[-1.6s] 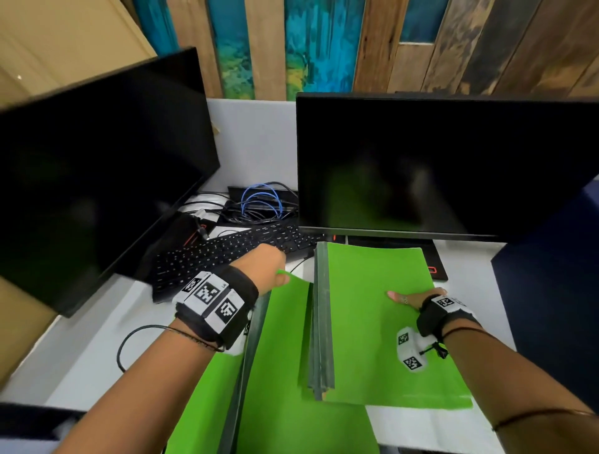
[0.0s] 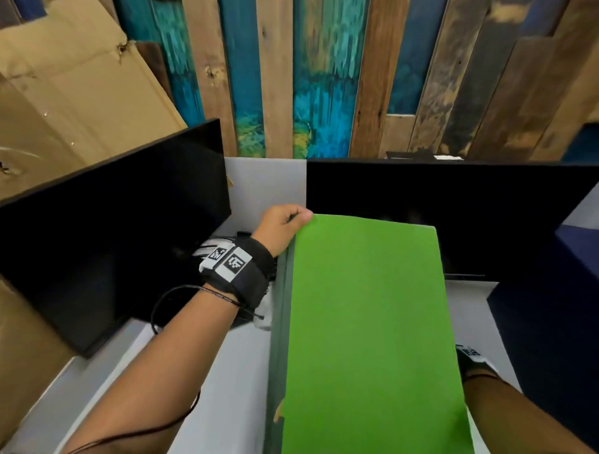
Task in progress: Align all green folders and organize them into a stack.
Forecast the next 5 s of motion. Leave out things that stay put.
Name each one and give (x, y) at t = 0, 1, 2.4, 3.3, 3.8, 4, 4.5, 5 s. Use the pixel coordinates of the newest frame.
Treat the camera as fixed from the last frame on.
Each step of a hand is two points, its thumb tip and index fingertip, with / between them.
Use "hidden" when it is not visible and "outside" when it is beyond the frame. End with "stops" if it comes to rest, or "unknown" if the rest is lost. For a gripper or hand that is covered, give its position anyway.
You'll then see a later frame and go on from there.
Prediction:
stack of green folders: (367, 337) (357, 374) (359, 285) (347, 299) (342, 293) (364, 311) (421, 368) (444, 406)
left hand: (309, 212)/(311, 220) (319, 300)/(299, 303) (325, 263)/(305, 218) (284, 235)/(287, 235) (319, 306)/(289, 285) (344, 312)/(310, 288) (407, 341)/(364, 324) (414, 375)/(377, 375)
right hand: (407, 317)/(397, 337) (394, 339)/(395, 351) (399, 305)/(406, 273) (417, 248)/(414, 251) (384, 313)/(401, 300) (412, 314)/(427, 309) (467, 361)/(491, 376) (484, 385)/(522, 399)

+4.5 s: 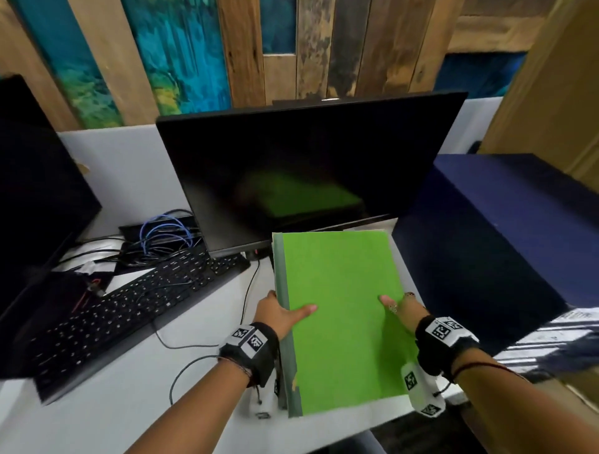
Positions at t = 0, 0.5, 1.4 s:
stack of green folders: (343, 318) (367, 343) (373, 348)
left hand: (322, 302)/(284, 293) (337, 328)/(305, 338) (344, 315)/(314, 348)
right hand: (380, 297)/(400, 302) (396, 313)/(424, 312) (364, 301)/(381, 275)

